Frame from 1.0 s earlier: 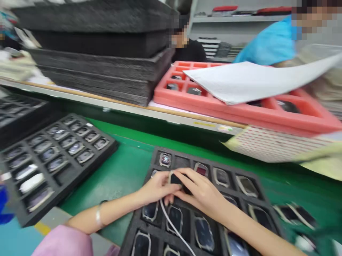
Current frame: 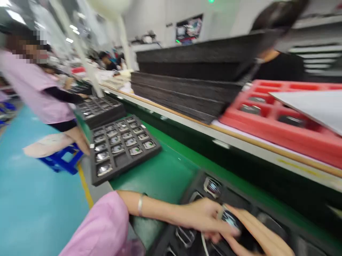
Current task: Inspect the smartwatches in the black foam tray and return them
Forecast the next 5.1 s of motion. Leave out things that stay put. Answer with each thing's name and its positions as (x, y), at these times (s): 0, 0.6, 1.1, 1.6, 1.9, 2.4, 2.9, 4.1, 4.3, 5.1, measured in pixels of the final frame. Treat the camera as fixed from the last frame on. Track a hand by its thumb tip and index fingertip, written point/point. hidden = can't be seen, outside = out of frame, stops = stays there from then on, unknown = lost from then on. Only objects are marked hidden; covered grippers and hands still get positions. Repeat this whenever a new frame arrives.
black charging dock with white cable: hidden hidden hidden (231, 229) (246, 241) outside hidden hidden outside outside
red-framed smartwatch: (231, 220) (231, 233) (230, 233) (240, 211) (238, 214) stops
smartwatch with yellow tag: (275, 235) (275, 235) (275, 235) (277, 240) (279, 243) outside outside outside (283, 242) (295, 253)
left hand: (248, 238)/(229, 239) (253, 247)/(241, 244) (252, 249)/(238, 244) outside/(238, 237) outside outside outside outside outside outside
right hand: (230, 233)/(225, 212) (229, 252)/(229, 217) (228, 249)/(228, 218) (242, 223)/(243, 201) (272, 247)/(272, 237) outside/(261, 250) outside/(247, 245) outside/(255, 238) (274, 252)/(271, 223) outside

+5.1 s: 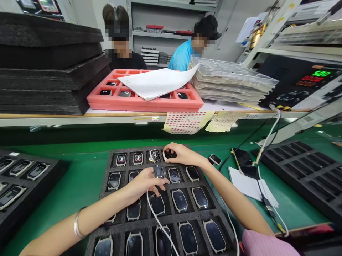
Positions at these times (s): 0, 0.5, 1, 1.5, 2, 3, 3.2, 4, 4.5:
pink-framed smartwatch: (170, 154) (159, 172) (158, 174) (158, 175) (157, 173) (156, 171) (155, 171) (159, 169) (156, 174)
left hand: (169, 181)/(166, 177) (166, 179)/(164, 172) (163, 176)/(160, 180) (164, 176)/(160, 179) (161, 175)/(160, 183) (162, 176)/(160, 177) (162, 174)/(157, 179) (153, 163)/(155, 179) (162, 176)/(159, 178)
right hand: (166, 161)/(163, 151) (160, 178)/(153, 168) (157, 184)/(154, 169) (156, 185)/(153, 170) (158, 184)/(151, 167) (161, 179)/(151, 164) (158, 179)/(149, 163) (158, 177)/(154, 162) (156, 181)/(153, 167)

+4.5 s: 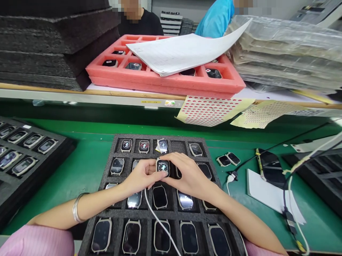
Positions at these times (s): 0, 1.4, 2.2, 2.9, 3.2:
black charging dock with white cable: hidden (159, 168) (176, 180) (167, 192) hidden
pink-framed smartwatch: (163, 168) (167, 167) (178, 149) stops
silver-framed smartwatch: (196, 149) (196, 149) (199, 151) (177, 191) (173, 189)
left hand: (170, 173)/(165, 173) (170, 177)/(168, 170) (187, 197)/(184, 185) (184, 203)/(182, 189) (178, 196)/(177, 190)
right hand: (162, 176)/(160, 161) (169, 173)/(166, 156) (198, 156)/(192, 147) (180, 197)/(171, 182) (173, 198)/(168, 180)

